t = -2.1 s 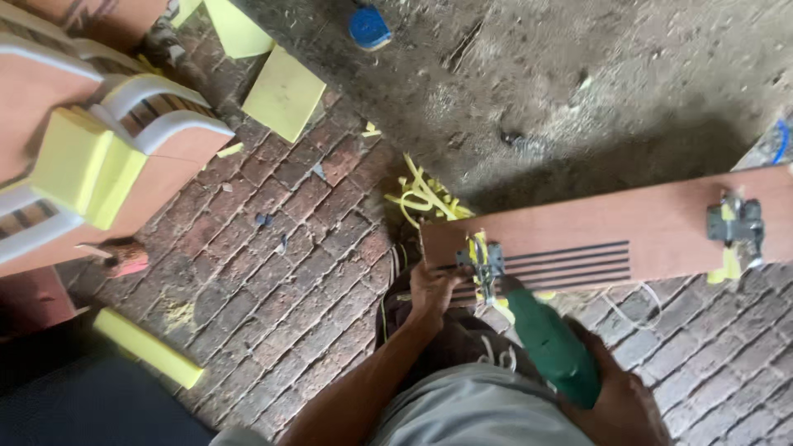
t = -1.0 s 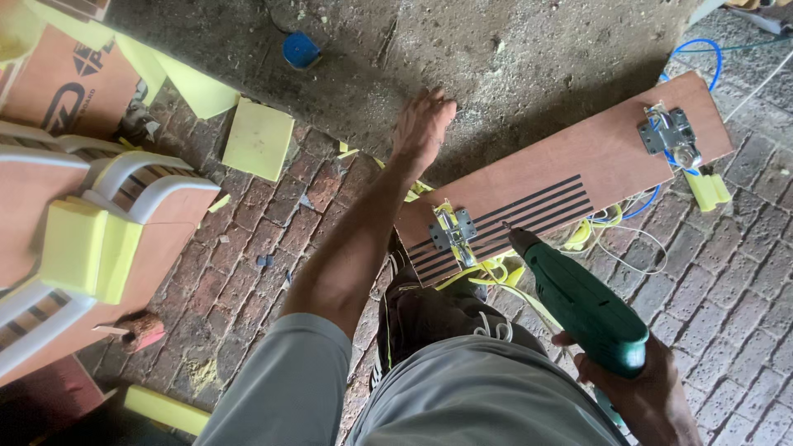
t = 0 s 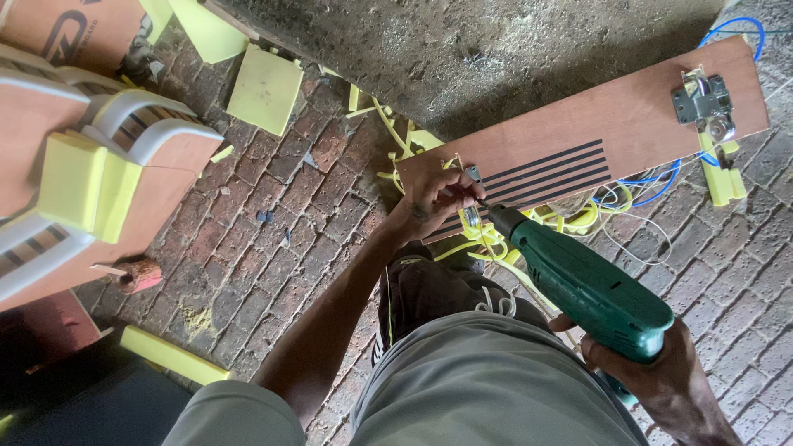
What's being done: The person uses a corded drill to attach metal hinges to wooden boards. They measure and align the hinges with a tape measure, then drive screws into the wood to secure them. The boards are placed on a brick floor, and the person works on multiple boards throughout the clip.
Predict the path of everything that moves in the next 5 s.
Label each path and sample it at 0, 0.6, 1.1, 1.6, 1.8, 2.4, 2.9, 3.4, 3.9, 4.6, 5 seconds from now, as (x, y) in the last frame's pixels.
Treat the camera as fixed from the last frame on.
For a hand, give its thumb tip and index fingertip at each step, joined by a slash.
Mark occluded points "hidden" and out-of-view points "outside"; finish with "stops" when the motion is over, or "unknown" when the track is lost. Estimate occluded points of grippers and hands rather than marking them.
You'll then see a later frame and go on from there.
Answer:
green corded drill: (585, 286) (565, 281) (526, 252) (513, 241) (495, 238) (488, 227) (701, 275) (773, 335) (710, 282) (518, 258) (509, 283)
black-striped wooden board with two hinges: (585, 144) (585, 144) (574, 135) (574, 133) (573, 136) (576, 138) (584, 139) (627, 99) outside outside outside
small black screw: (477, 199) (461, 205) hidden hidden hidden hidden hidden hidden hidden hidden hidden
left hand: (472, 196)/(475, 194) (447, 205)/(452, 174) (448, 215)/(446, 204) (452, 213)/(448, 205) (451, 215)/(448, 205) (448, 215)/(442, 206) (528, 229)/(537, 174) (517, 149)/(544, 127) outside outside outside
right hand: (588, 347)/(575, 318) (575, 338)/(568, 292) (538, 295)/(530, 243) (525, 283)/(524, 223) (506, 289)/(508, 208) (496, 265)/(496, 215) (669, 328)/(675, 281) (738, 367)/(742, 331) (667, 304)/(681, 277) (483, 270)/(492, 271) (476, 292)/(489, 291)

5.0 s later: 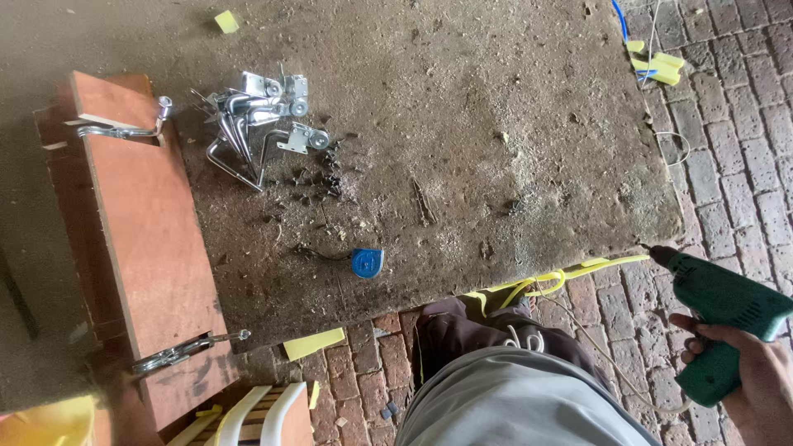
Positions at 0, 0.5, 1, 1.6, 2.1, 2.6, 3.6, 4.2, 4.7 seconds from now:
green corded drill: (726, 301) (768, 345) outside outside (700, 198) (653, 193) (654, 212) stops
black-striped wooden board with two hinges: (155, 248) (193, 250) stops
plain wooden board with two slots: (79, 248) (43, 99) (449, 136) (655, 193) (672, 176) (669, 188) stops
chrome metal hinge: (301, 139) (301, 139) (301, 139) (301, 139) (301, 139) (301, 139) (517, 280) (639, 322) (616, 283)
left hand: (141, 344)/(123, 364) (111, 354)/(103, 371) (407, 288)/(400, 292) (560, 274)/(552, 282) (551, 265)/(533, 271) (353, 249)/(341, 250) (517, 285)/(535, 280) (644, 328)/(655, 304) (605, 284)/(620, 270)
right hand: (706, 329)/(702, 314) (744, 369)/(735, 349) outside outside (705, 238)/(741, 173) (654, 247)/(682, 174) (623, 312)/(658, 264) (662, 336)/(645, 323) (726, 383)/(726, 353)

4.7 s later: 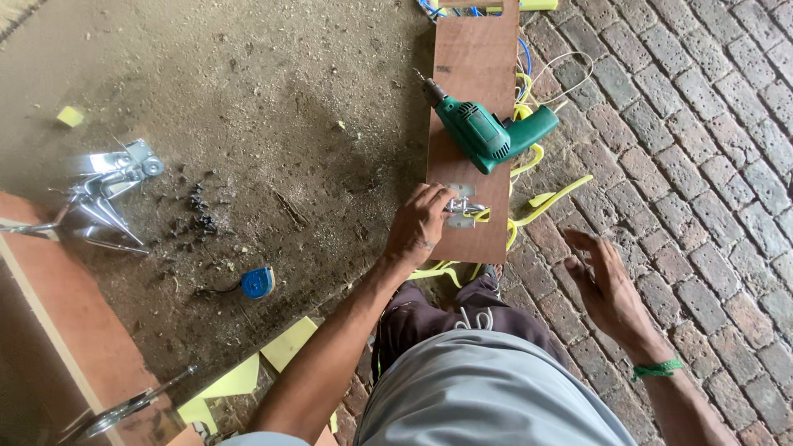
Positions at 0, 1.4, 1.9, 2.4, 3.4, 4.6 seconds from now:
blue tape measure: (258, 282) (258, 282) (327, 253) (515, 263) (608, 203) (604, 202)
left hand: (452, 212)/(455, 193) (334, 243)/(303, 217) (346, 264)/(332, 250) (488, 247)/(470, 243) (457, 220)/(457, 197) (458, 219)/(459, 201)
right hand: (568, 260)/(567, 233) (547, 266)/(545, 243) (408, 288)/(398, 241) (508, 277)/(505, 249) (576, 202)/(596, 212) (567, 201)/(587, 211)

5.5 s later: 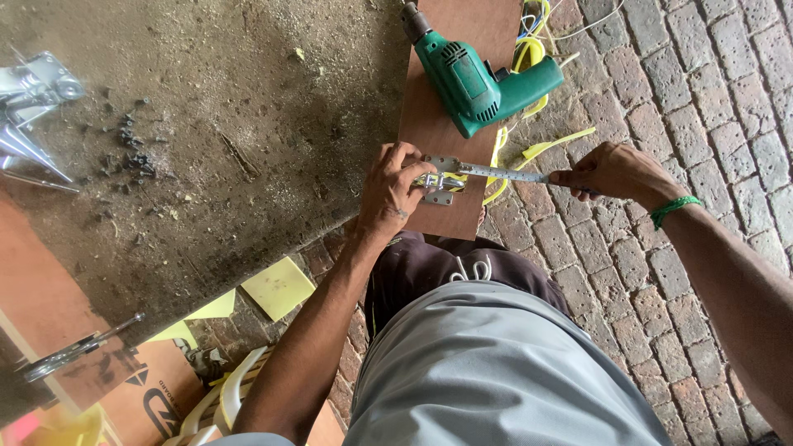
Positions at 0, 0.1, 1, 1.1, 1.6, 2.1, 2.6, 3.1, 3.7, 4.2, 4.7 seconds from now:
green corded drill: (461, 84) (461, 84) (461, 84) (461, 84) (461, 84) (461, 84) (461, 84) (461, 84) (463, 51) outside (626, 68)
blue tape measure: (592, 187) (592, 187) (600, 195) (603, 207) (590, 222) (590, 223) (608, 224) (381, 225) (215, 204) stops
chrome metal hinge: (440, 181) (440, 181) (439, 181) (439, 180) (439, 180) (439, 179) (436, 176) (408, 141) stops
left hand: (432, 191)/(432, 170) (431, 192)/(432, 170) (430, 190)/(431, 169) (429, 189)/(431, 170) (430, 191)/(432, 169) (426, 190)/(430, 168) (430, 197)/(425, 144) (323, 195)/(380, 172) (280, 142)/(270, 144) (327, 117)/(329, 107) (416, 108)/(433, 111)
right hand: (553, 180)/(572, 191) (552, 180)/(572, 190) (560, 185)/(579, 197) (565, 197)/(584, 208) (549, 212)/(570, 227) (544, 212)/(569, 230) (571, 211)/(566, 214) (366, 234)/(333, 168) (504, 91)/(476, 8) (540, 65)/(509, 16) (687, 107)/(641, 87)

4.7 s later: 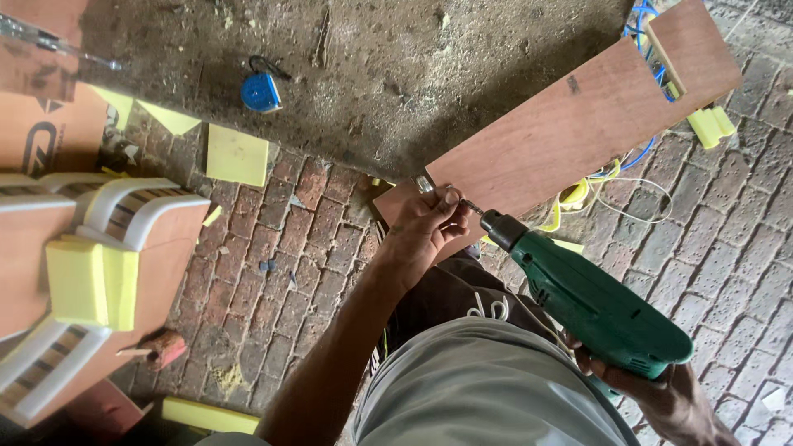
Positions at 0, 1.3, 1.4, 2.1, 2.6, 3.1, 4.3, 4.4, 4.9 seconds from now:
green corded drill: (595, 306) (616, 295) (618, 286) (573, 228) (565, 222) (548, 212) (577, 255) (589, 266) (589, 324)
plain wooden board with two slots: (560, 134) (560, 134) (560, 134) (538, 122) (531, 118) (534, 108) (548, 134) stops
small black screw: (467, 204) (470, 208) (470, 202) (460, 181) (453, 177) hidden hidden hidden hidden
left hand: (455, 194)/(463, 207) (425, 230)/(413, 224) (410, 219)/(377, 218) (437, 206)/(424, 203) (434, 204)/(421, 198) (437, 208)/(429, 202) (387, 170)/(346, 162) (388, 126)/(361, 106) (383, 85)/(387, 90)
right hand: (599, 369)/(590, 326) (627, 370)/(612, 338) (626, 361)/(612, 329) (591, 275)/(589, 238) (582, 266)/(579, 223) (565, 250)/(558, 186) (582, 317)/(575, 258) (580, 338)/(574, 290) (567, 380)/(575, 330)

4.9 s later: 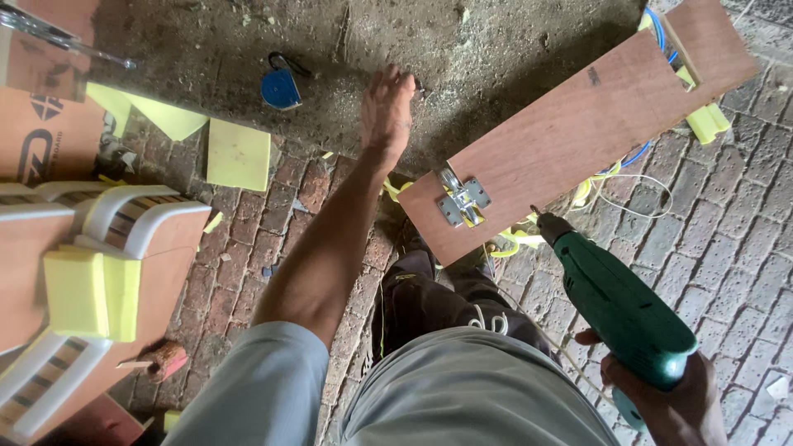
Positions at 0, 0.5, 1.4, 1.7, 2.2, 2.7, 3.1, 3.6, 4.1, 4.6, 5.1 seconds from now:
green corded drill: (622, 306) (655, 297) (635, 295) (635, 295) (618, 293) (578, 238) (562, 216) (559, 213) (518, 204) (502, 196) (508, 197)
plain wooden board with two slots: (579, 133) (579, 133) (579, 133) (579, 133) (579, 133) (577, 113) stops
chrome metal hinge: (462, 201) (462, 201) (462, 201) (462, 201) (462, 201) (469, 184) (471, 178) stops
left hand: (403, 80)/(407, 85) (427, 78)/(418, 67) (481, 206)/(487, 214) (481, 214)/(487, 220) (477, 218)/(488, 223) (455, 201)/(420, 201) (467, 195)/(439, 202) (466, 196)/(446, 203) (465, 199)/(453, 199) (468, 201)/(451, 195) (470, 203)/(461, 208)
right hand: (606, 361)/(609, 311) (649, 351)/(645, 309) (645, 365)/(631, 317) (642, 361)/(625, 303) (644, 348)/(630, 278) (605, 289)/(592, 235) (591, 262)/(583, 204) (588, 261)/(574, 203) (566, 242)/(507, 167) (542, 228)/(494, 157) (536, 241)/(508, 179)

